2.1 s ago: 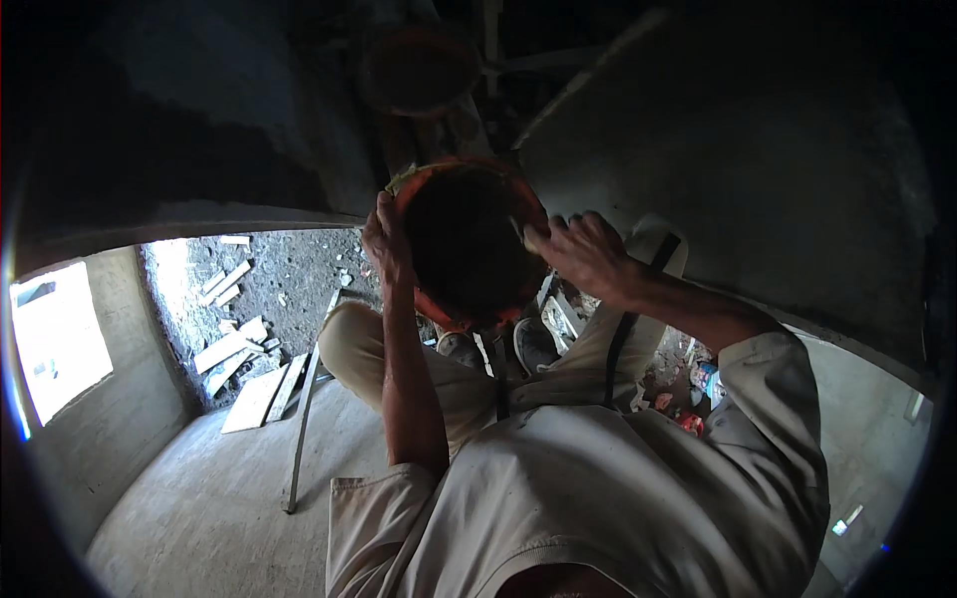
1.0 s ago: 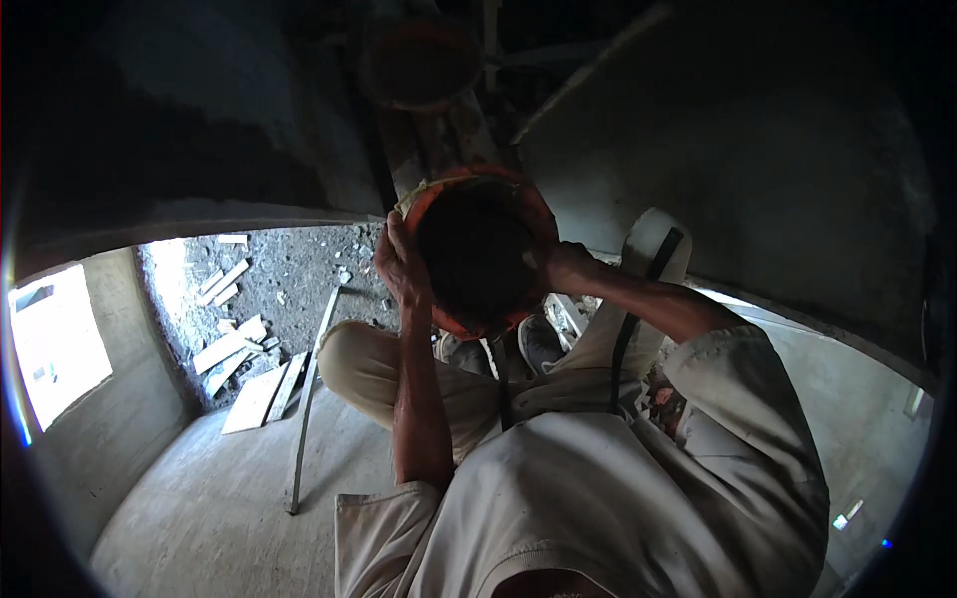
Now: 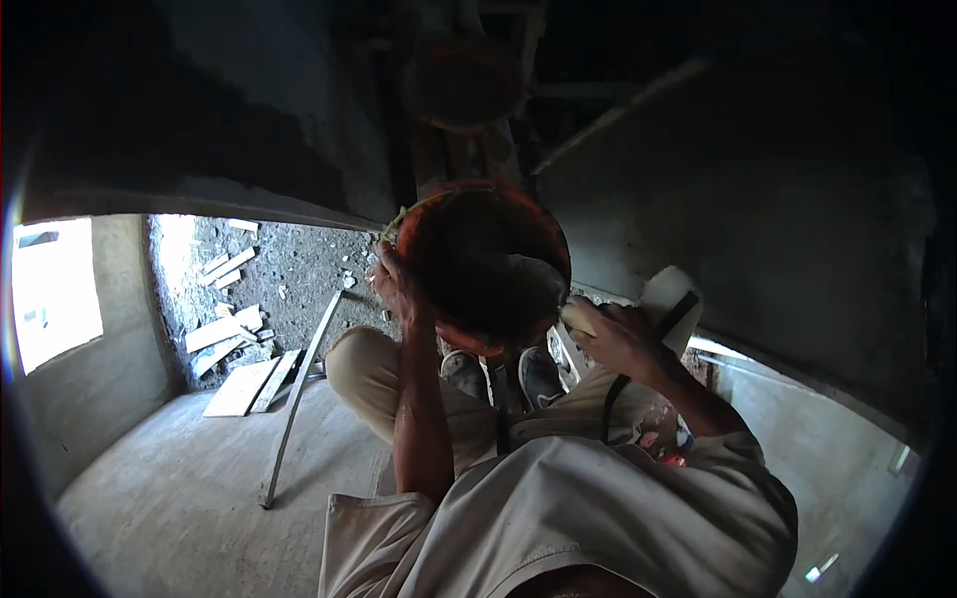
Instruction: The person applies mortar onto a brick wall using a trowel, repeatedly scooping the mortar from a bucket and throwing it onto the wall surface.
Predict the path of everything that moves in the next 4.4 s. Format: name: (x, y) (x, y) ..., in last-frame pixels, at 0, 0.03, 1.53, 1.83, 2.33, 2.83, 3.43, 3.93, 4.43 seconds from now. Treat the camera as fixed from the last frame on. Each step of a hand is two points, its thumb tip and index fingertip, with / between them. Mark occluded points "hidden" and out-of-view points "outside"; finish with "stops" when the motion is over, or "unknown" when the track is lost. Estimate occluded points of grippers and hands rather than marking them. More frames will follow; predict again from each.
orange mortar bucket: (483, 266) (483, 268) (471, 277) (468, 291) (465, 270) (464, 266) (465, 266) (490, 248) (502, 245)
wooden-handled trowel: (550, 292) (553, 289) (588, 217) (573, 205) (566, 172) (558, 165) (556, 165) (570, 242) (526, 279)
left hand: (384, 241)/(408, 238) (384, 239)/(408, 236) (365, 265)/(386, 274) (395, 314)/(406, 315) (440, 317)/(424, 310) (429, 306)/(423, 303) (426, 313)/(413, 302) (438, 276)/(417, 251) (455, 280)/(426, 253)
right hand: (566, 334)/(565, 314) (576, 329)/(576, 302) (559, 241)/(561, 236) (542, 224)/(548, 218) (543, 200)/(544, 194) (537, 189)/(539, 186) (545, 211)/(550, 198) (598, 283)/(604, 264) (530, 300)/(530, 289)

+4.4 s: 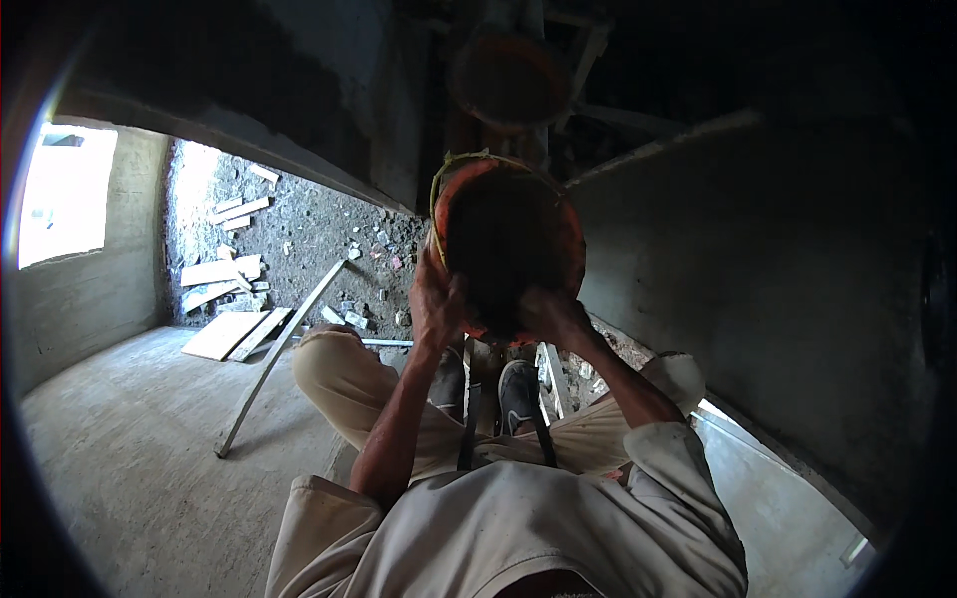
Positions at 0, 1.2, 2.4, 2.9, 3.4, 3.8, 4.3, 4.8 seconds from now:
orange mortar bucket: (507, 248) (470, 289) (476, 306) (476, 306) (476, 306) (461, 290) (464, 246) (487, 244)
wooden-handled trowel: (523, 289) (543, 331) hidden hidden (632, 467) (586, 448) (624, 454) (633, 488)
left hand: (452, 274)/(429, 241) (429, 341)/(369, 331) (557, 436)/(445, 260) (333, 395)/(297, 305) (406, 411)/(394, 416) (445, 338)/(443, 339) (425, 302)/(421, 303) (425, 302)/(416, 304)
right hand: (523, 310)/(525, 299) (608, 373)/(613, 340) unknown

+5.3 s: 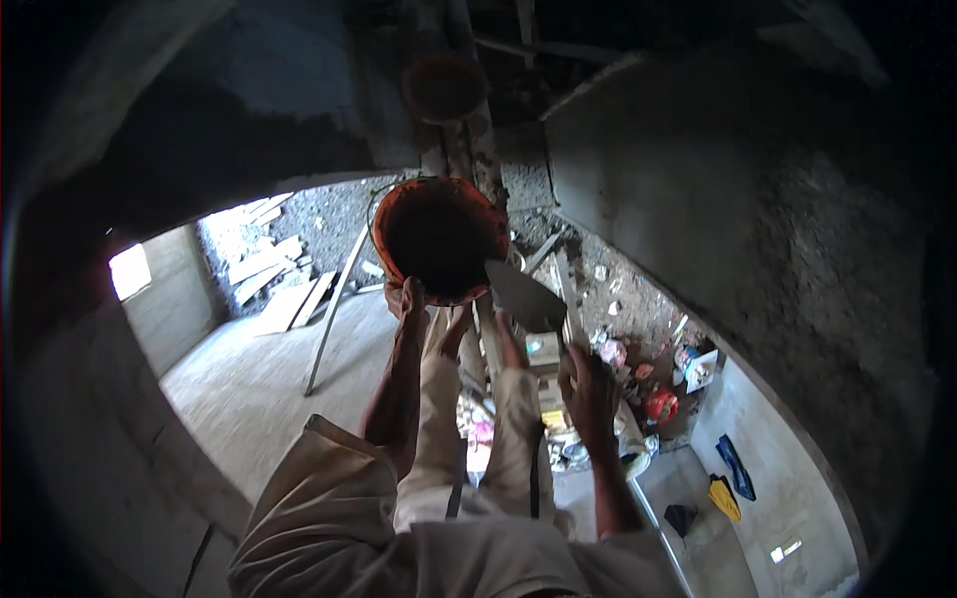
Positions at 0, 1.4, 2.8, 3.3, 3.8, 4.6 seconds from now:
orange mortar bucket: (440, 241) (386, 388) (539, 489) (489, 461) (397, 350) (370, 323)
wooden-handled trowel: (546, 315) hidden (553, 360) (511, 388) hidden hidden
left hand: (404, 279)/(398, 278) (377, 318)/(371, 323) (425, 362)/(403, 374) (394, 373)/(381, 375) (388, 305)/(357, 280) (375, 278)/(352, 262)

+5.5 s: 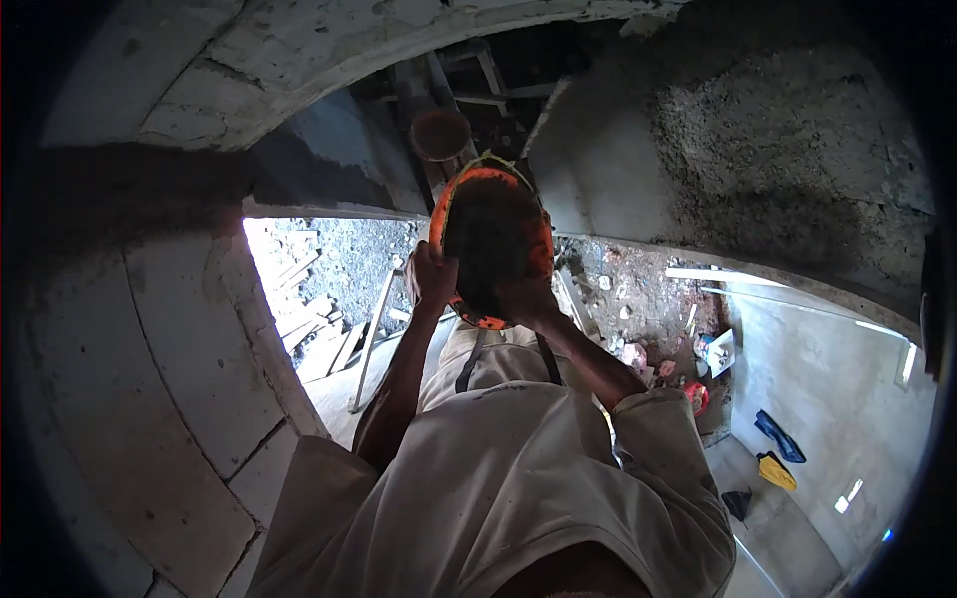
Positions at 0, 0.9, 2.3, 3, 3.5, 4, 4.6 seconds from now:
orange mortar bucket: (492, 245) (427, 227) (506, 251) (448, 258) (408, 270) (440, 256) (485, 245)
wooden-handled trowel: (495, 275) hidden (518, 283) (542, 196) (732, 36) (641, 170) (492, 279)
left hand: (446, 258)/(435, 258) (405, 256)/(389, 263) (446, 261)/(435, 258) (406, 274)/(396, 271) (369, 297)/(356, 293) (394, 276)/(386, 280) (449, 231)/(428, 238)

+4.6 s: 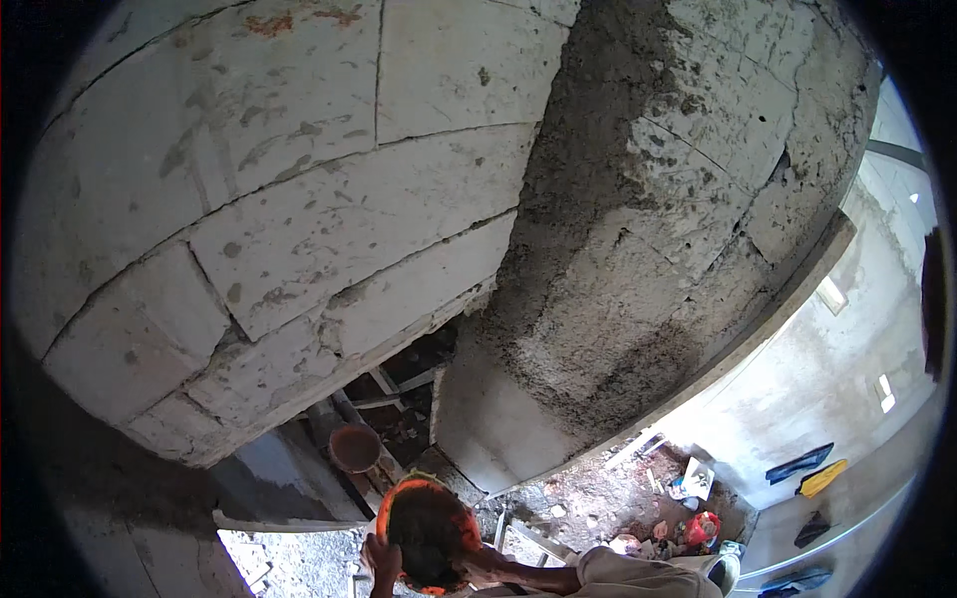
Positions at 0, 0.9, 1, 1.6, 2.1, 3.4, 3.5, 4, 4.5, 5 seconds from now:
orange mortar bucket: (428, 534) (362, 537) (360, 538) (392, 552) (430, 513) hidden hidden hidden (391, 512) (425, 532)
wooden-handled trowel: (446, 556) (533, 44) (544, 65) (502, 457) (463, 535) hidden hidden (679, 327) (450, 494) (444, 559)
left hand: (394, 532)/(380, 542) (351, 565)/(335, 570) (350, 564)/(334, 569) (367, 556)/(341, 563) (400, 529)/(389, 531) unknown
right hand: (457, 560)/(459, 554) (597, 101)/(548, 78) (605, 108)/(570, 90) (547, 478)/(541, 457) (478, 540)/(475, 533) outside outside (677, 388)/(676, 370) (469, 506)/(463, 494) (449, 578)/(448, 572)

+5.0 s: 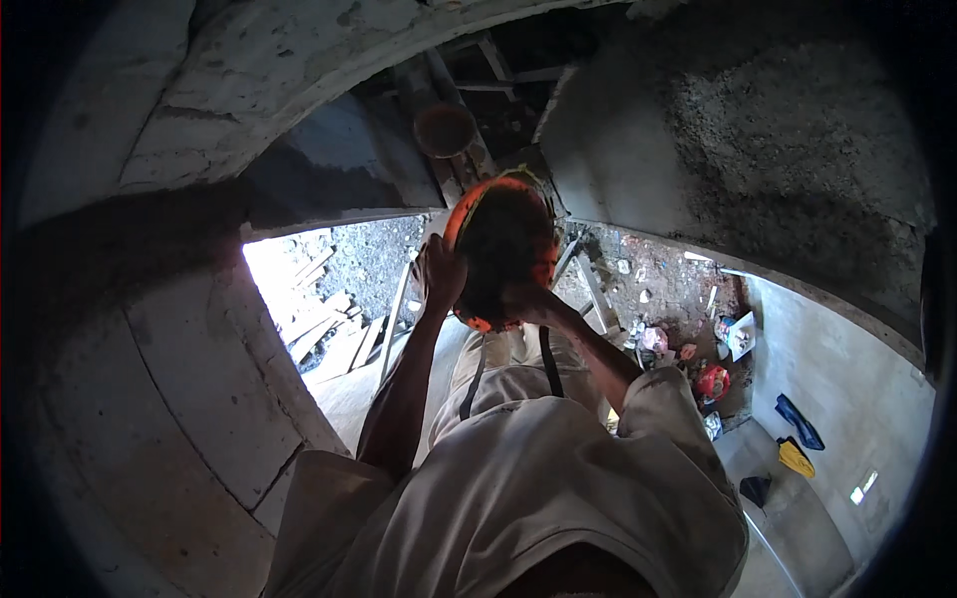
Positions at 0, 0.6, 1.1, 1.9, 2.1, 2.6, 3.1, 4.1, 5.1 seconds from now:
orange mortar bucket: (501, 251) (465, 248) (463, 247) (457, 243) (494, 211) (527, 230) (487, 247) (411, 197) (413, 238)
wooden-handled trowel: (508, 284) (520, 252) hidden (654, 189) (583, 210) (524, 272) (517, 266) hidden (694, 149)
left hand: (454, 247)/(444, 245) (421, 258)/(396, 260) (441, 214)/(407, 203) (415, 249)/(409, 243) (446, 225)/(419, 226) (473, 232)/(459, 229) (434, 256)/(417, 257) (416, 221)/(389, 218) (381, 256)/(365, 262)
right hand: (503, 309)/(506, 302) (564, 275)/(560, 251) unknown

